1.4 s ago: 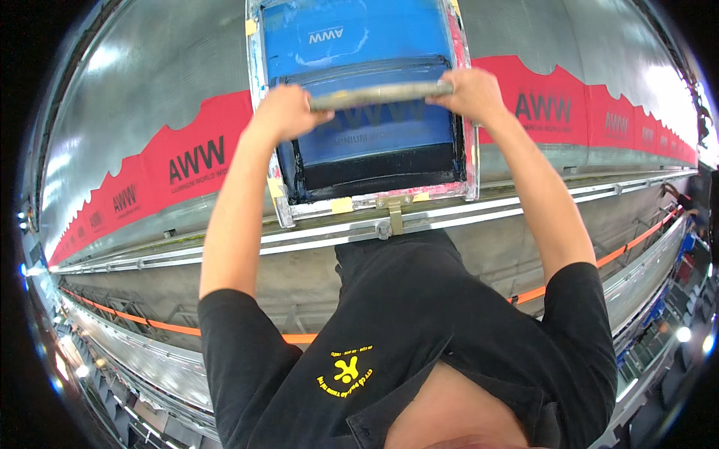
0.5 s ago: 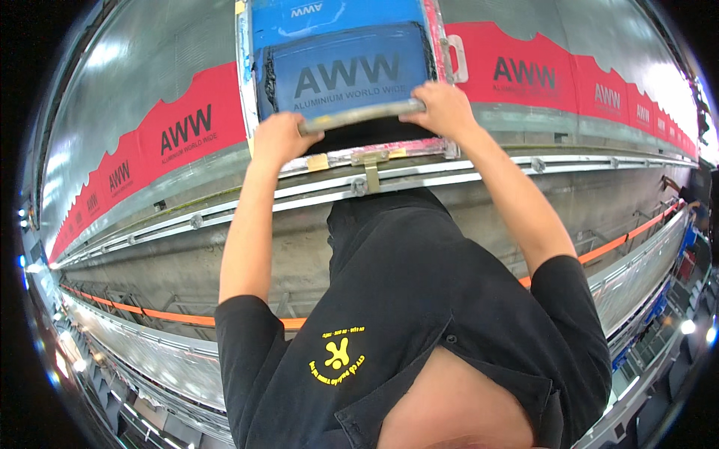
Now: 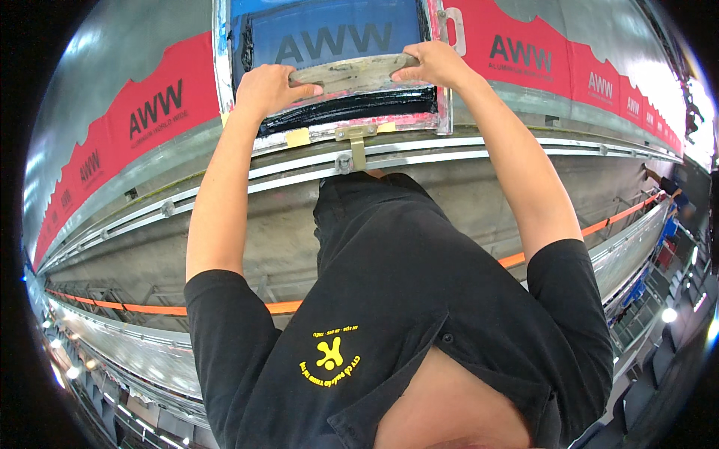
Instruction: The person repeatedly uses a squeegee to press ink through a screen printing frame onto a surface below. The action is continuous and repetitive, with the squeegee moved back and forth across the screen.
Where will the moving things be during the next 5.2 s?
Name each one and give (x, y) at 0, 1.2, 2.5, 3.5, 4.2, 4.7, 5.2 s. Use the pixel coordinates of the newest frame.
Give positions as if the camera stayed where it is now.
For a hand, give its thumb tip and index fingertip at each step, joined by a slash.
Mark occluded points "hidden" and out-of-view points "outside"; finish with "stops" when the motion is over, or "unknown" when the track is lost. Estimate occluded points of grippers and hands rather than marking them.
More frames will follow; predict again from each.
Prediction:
wooden squeegee: (354, 76) (322, 10) (343, 98) (323, 52) outside (419, 13) outside
left hand: (320, 92)/(285, 87) (302, 22)/(306, 8) (320, 122)/(326, 90) (313, 60)/(306, 49) (228, 143)/(226, 141) stops
right hand: (393, 77)/(410, 61) (438, 1)/(437, 8) (446, 1)/(451, 3) (389, 74)/(392, 36) outside (422, 60)/(438, 56) (435, 28)/(449, 28)

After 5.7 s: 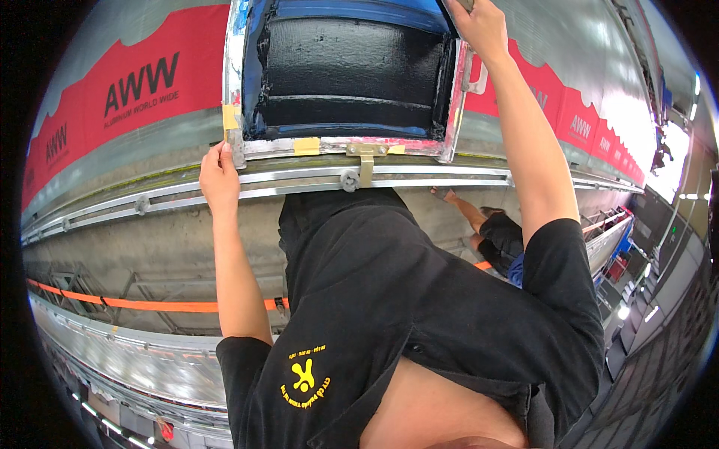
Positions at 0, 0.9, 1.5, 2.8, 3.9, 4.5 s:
wooden squeegee: (461, 3) (469, 49) (343, 36) (392, 96) outside (388, 94)
left hand: (225, 145)/(223, 143) (225, 143)/(223, 141) (224, 144)/(223, 143) (382, 108)/(335, 84) outside (330, 103)/(315, 82)
right hand: outside (462, 104)/(472, 100) (349, 91)/(361, 82) (419, 106)/(423, 89) (488, 4)/outside (438, 105)/(448, 98)

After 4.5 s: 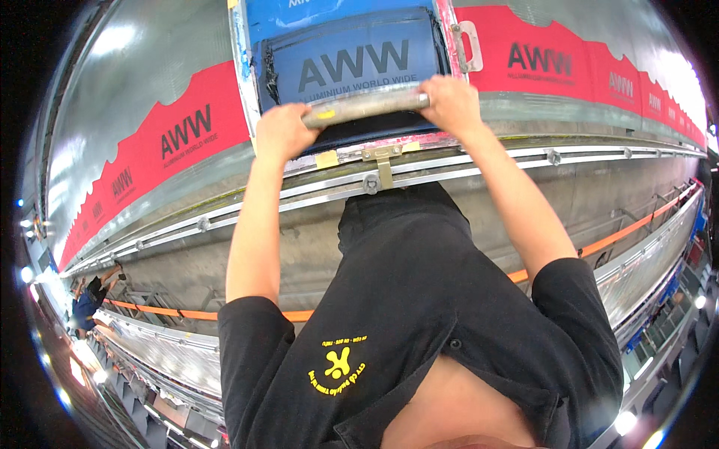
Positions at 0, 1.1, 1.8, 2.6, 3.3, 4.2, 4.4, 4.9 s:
wooden squeegee: (366, 107) (338, 18) (355, 104) (365, 101) (371, 109) (323, 30) (331, 37) (371, 158)
blue mesh screen printing frame: (346, 34) (346, 34) (346, 34) (346, 34) (346, 34) (343, 43) (339, 41) (350, 56)
left hand: (321, 127)/(307, 114) (293, 41)/(277, 44) (309, 127)/(298, 117) (317, 120)/(303, 108) (369, 121)/(340, 107) (322, 36)/(307, 28) (326, 48)/(321, 35) (356, 178)/(364, 149)
right hand: (418, 102)/(424, 94) (396, 15)/(406, 5) (409, 100)/(422, 87) (418, 100)/(419, 87) (496, 71)/(490, 84) (444, 21)/(446, 29) (446, 20)/(445, 27) (465, 21)/(464, 30)

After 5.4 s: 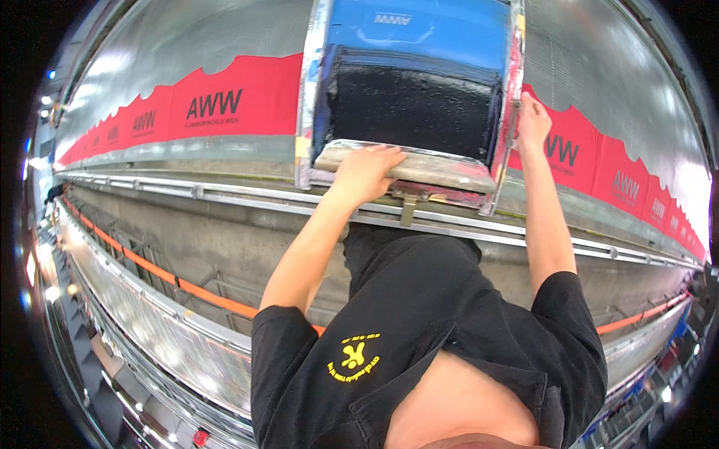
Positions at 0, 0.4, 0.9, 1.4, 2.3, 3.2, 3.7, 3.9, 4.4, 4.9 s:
wooden squeegee: (404, 171) (405, 140) (439, 49) (430, 69) (414, 150) (412, 137) (431, 43) (429, 73) (424, 149) (422, 143)
left hand: (387, 180)/(404, 153) (380, 151)/(401, 130) (409, 53)/(413, 40) (390, 70)/(374, 57) (362, 156)/(349, 130) (364, 138)/(354, 121) (386, 42)/(369, 32) (383, 72)/(372, 59) (387, 158)/(365, 138) (400, 153)/(370, 132)
right hand: (526, 94)/(522, 97) (521, 89)/(520, 91) (524, 73)/(526, 78) (468, 86)/(485, 80) (470, 171)/(475, 159) (462, 151)/(470, 145) (468, 58)/(489, 54) (469, 90)/(486, 84) (457, 170)/(479, 156) (445, 160)/(469, 144)

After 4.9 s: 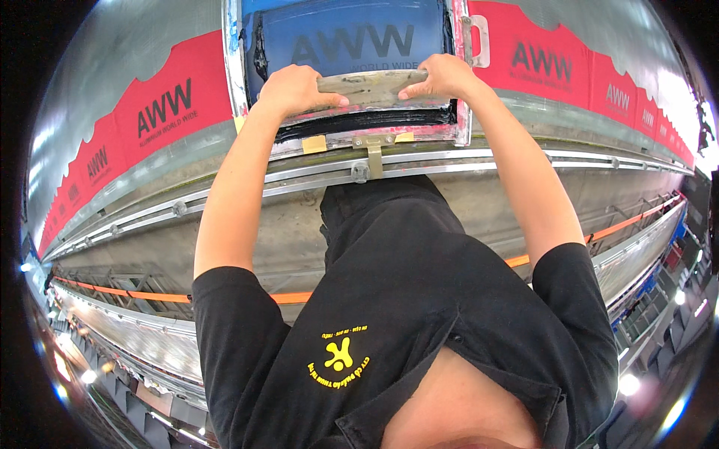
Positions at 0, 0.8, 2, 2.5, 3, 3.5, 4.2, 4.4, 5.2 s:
wooden squeegee: (368, 90) (325, 10) (354, 125) (345, 8) outside (358, 100) (355, 88) outside (353, 60)
left hand: (346, 107)/(307, 96) (306, 22)/(309, 9) (328, 148)/(338, 112) (314, 21)/(324, 5) (300, 4)/(275, 2) (306, 118)/(289, 99) (291, 109)/(277, 95) (286, 11)/(262, 14) (298, 82)/(275, 82)
right hand: (401, 100)/(423, 77) (456, 5)/(456, 13) (473, 12)/(470, 14) (461, 8)/(463, 10) outside (425, 101)/(422, 91) (428, 93)/(430, 75) outside (409, 66)/(432, 53)

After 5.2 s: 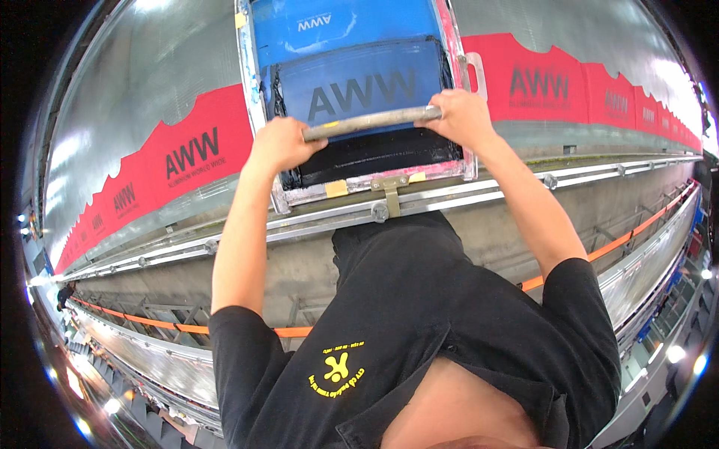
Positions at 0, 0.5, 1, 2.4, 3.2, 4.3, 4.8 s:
wooden squeegee: (371, 122) (361, 50) (387, 172) (344, 69) (382, 193) (362, 62) (360, 48)
blue mesh screen printing frame: (354, 62) (354, 62) (354, 62) (349, 74) (358, 92) (351, 65) (351, 65)
left hand: (325, 145)/(304, 143) (315, 69)/(297, 66) (345, 191)/(323, 175) (326, 81)/(320, 71) (357, 214)/(360, 184) (331, 77)/(334, 59) (322, 64)/(299, 60)
right hand: (419, 124)/(438, 110) (406, 54)/(427, 43) (435, 169)/(447, 157) (454, 63)/(453, 71) (476, 65)/(473, 66) (461, 56)/(469, 55) (405, 52)/(422, 42)

